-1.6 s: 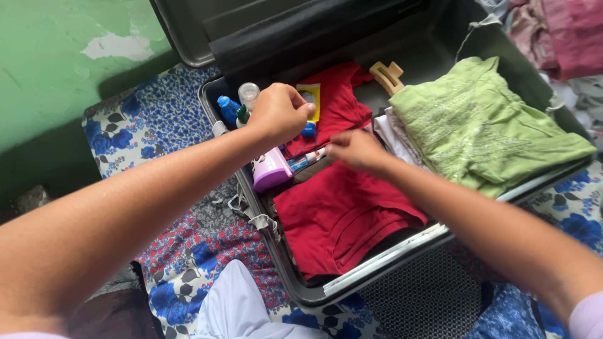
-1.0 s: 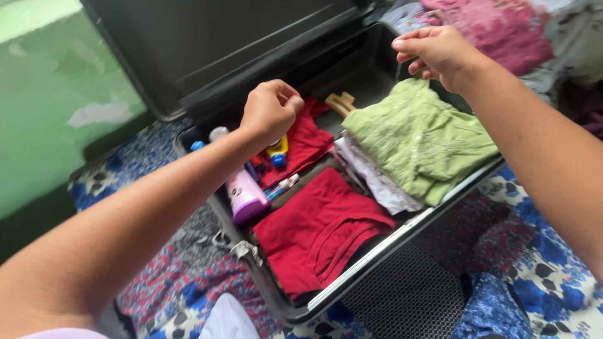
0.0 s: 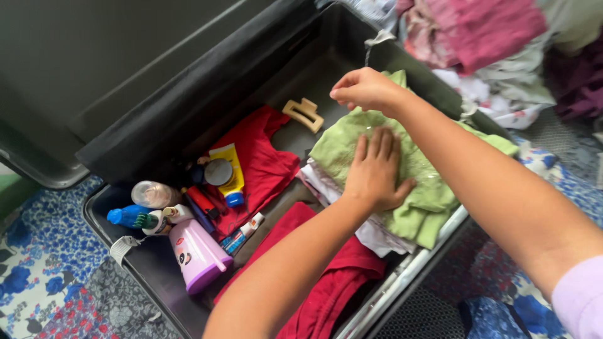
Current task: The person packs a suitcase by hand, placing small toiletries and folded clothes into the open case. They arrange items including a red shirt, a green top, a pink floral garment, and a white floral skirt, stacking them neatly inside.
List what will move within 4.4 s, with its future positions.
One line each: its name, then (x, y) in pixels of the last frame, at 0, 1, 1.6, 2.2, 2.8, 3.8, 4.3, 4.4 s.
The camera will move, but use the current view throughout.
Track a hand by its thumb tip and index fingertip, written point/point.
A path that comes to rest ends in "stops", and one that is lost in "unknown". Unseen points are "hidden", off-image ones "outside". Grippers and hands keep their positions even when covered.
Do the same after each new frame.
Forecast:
beige hair claw clip: (303, 114) (273, 137) (272, 212) (269, 217) (277, 208) (268, 200) stops
left hand: (414, 183)/(393, 135) (210, 163)/(207, 162) (250, 229)/(250, 214) (256, 238)/(258, 229) (254, 234)/(266, 192) (470, 124)/(466, 111) (490, 157)/(469, 107) (485, 159)/(465, 111)
right hand: (332, 95)/(334, 96) (278, 126)/(278, 121) (277, 212)/(277, 207) (275, 218)/(264, 214) (304, 178)/(284, 170) (556, 128)/(564, 119) (530, 125)/(533, 114) (527, 109)/(529, 90)

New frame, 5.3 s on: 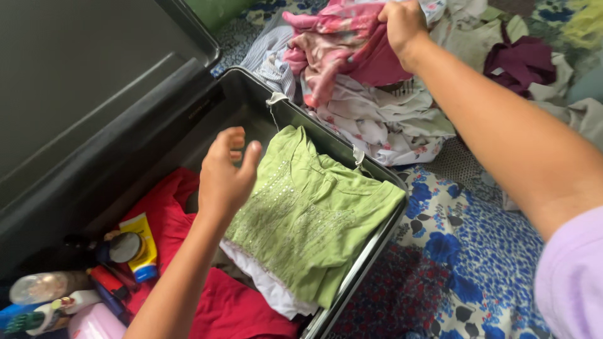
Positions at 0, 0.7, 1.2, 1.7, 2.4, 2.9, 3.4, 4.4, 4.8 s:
pink floral garment: (347, 47) (331, 171) (227, 107) (109, 144) (82, 102) (131, 108) (75, 114) (78, 153) outside
left hand: (257, 145)/(240, 130) (287, 102)/(288, 112) outside outside outside outside outside outside unknown
right hand: (385, 13)/(382, 18) (254, 115)/(257, 112) (159, 114)/(168, 79) outside outside outside outside outside outside

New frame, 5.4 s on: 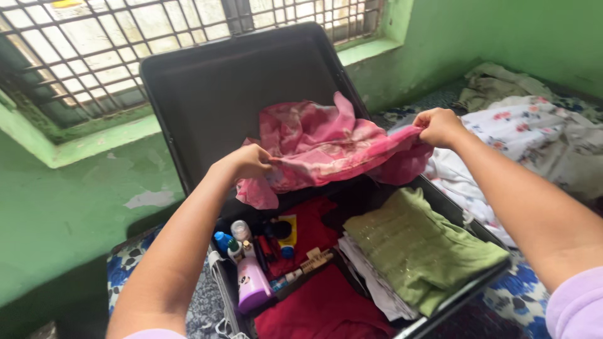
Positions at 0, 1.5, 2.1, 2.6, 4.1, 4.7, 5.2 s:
pink floral garment: (330, 146) (342, 152) (317, 126) (350, 140) (349, 196) (345, 202) (364, 204)
left hand: (271, 170)/(272, 166) (311, 192)/(296, 191) (281, 110)/(273, 115) (310, 161)/(308, 166) (373, 302)/(361, 295) (263, 198)/(253, 212) (339, 139)/(328, 155)
right hand: (421, 136)/(416, 127) (444, 122)/(441, 120) (447, 79)/(447, 74) (491, 149)/(481, 142) (496, 226)/(491, 224) (370, 197)/(368, 193) (325, 180)/(320, 170)

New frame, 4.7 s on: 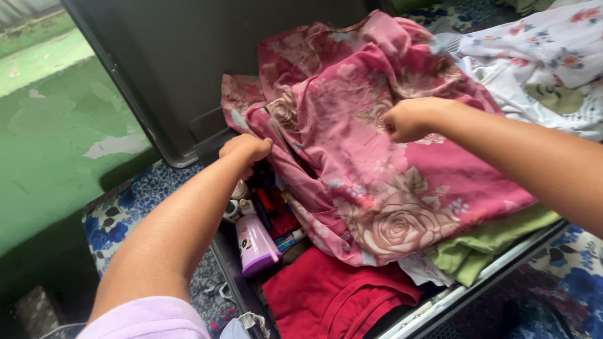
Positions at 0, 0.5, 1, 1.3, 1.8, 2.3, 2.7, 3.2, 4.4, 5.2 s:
pink floral garment: (367, 146) (396, 152) (406, 133) (408, 131) (408, 122) (398, 122) (400, 124) (418, 128) (422, 130) (426, 130)
left hand: (269, 143)/(258, 159) (369, 66)/(352, 89) (363, 135)/(341, 138) (373, 192)/(360, 185) (447, 217)/(478, 209) (340, 127)/(328, 128) (292, 78)/(270, 104) (357, 7)/(354, 11) (478, 141)/(469, 114) (450, 155)/(431, 130)
right hand: (397, 140)/(394, 135) (350, 124)/(342, 109) (510, 103)/(511, 95) (455, 145)/(431, 110) (497, 144)/(481, 116) (432, 135)/(421, 116) (362, 143)/(367, 127) (376, 146)/(386, 138) (521, 136)/(532, 146) (509, 118)/(506, 117)

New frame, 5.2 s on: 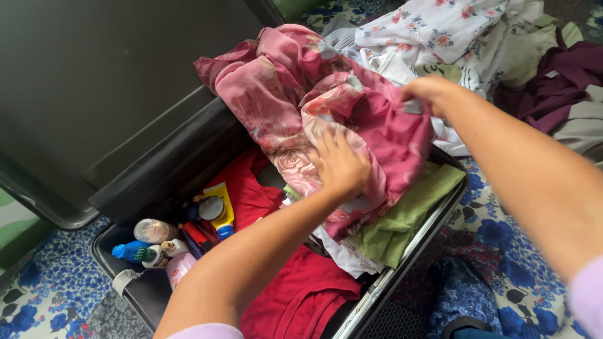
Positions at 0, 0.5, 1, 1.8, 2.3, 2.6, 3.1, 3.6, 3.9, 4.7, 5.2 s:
pink floral garment: (330, 127) (315, 132) (316, 134) (315, 142) (320, 153) (331, 152) (345, 163) (344, 155) (323, 117) (352, 85) (358, 165)
left hand: (354, 147)/(332, 127) (361, 178)/(343, 159) (287, 107)/(281, 113) (268, 96)/(272, 102) (228, 68)/(221, 79) (243, 85)/(233, 93) (296, 148)/(293, 122) (335, 196)/(345, 151) (318, 106)/(329, 115) (303, 40)/(349, 70) (344, 183)/(337, 183)
right hand: (398, 100)/(396, 99) (348, 118)/(343, 118) (350, 83)/(367, 87) (295, 123)/(291, 117) (368, 165)/(349, 130) (400, 170)/(371, 144) (403, 138)/(372, 118) (377, 148)/(342, 129) (355, 126)/(346, 118) (373, 45)/(363, 54) (387, 128)/(384, 126)

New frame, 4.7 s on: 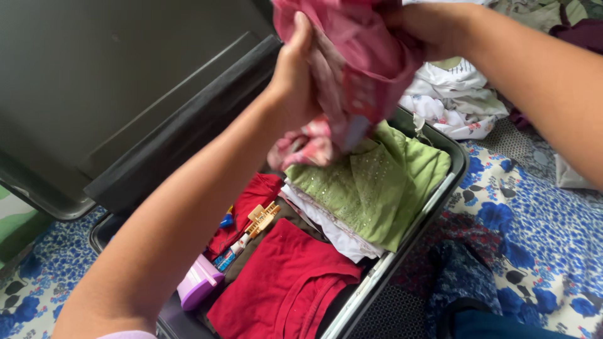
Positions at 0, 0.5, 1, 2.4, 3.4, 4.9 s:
pink floral garment: (349, 71) (355, 154) (357, 150) (335, 50) (352, 120) (362, 145)
left hand: (295, 23)/(344, 54) (342, 173)/(334, 173) (307, 161)/(278, 159) outside (321, 63)/(306, 61) (322, 148)/(299, 161)
right hand: (370, 28)/(360, 38) (385, 116)/(383, 113) (368, 94)/(378, 84) outside (401, 36)/(391, 38) (383, 103)/(393, 104)

